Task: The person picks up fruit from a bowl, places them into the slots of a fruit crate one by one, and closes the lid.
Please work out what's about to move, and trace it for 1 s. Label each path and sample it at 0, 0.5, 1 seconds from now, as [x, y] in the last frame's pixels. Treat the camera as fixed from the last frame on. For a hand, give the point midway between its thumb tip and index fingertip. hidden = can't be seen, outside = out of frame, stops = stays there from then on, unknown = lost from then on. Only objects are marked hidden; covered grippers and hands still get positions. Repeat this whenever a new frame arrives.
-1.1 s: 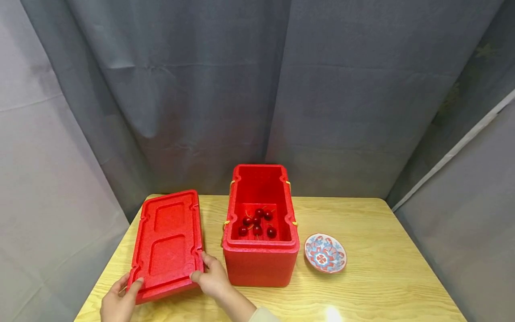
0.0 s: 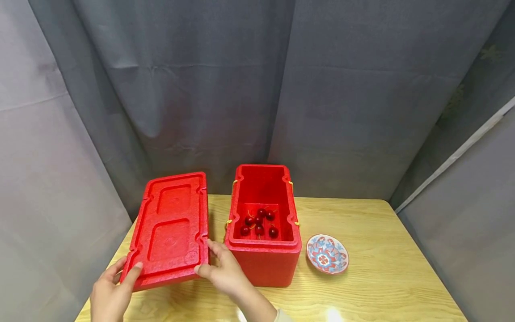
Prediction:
red foam crate lid: [171, 229] [184, 216] [203, 205]
left hand: [145, 257] [159, 244] [175, 231]
right hand: [210, 251] [224, 240] [244, 232]

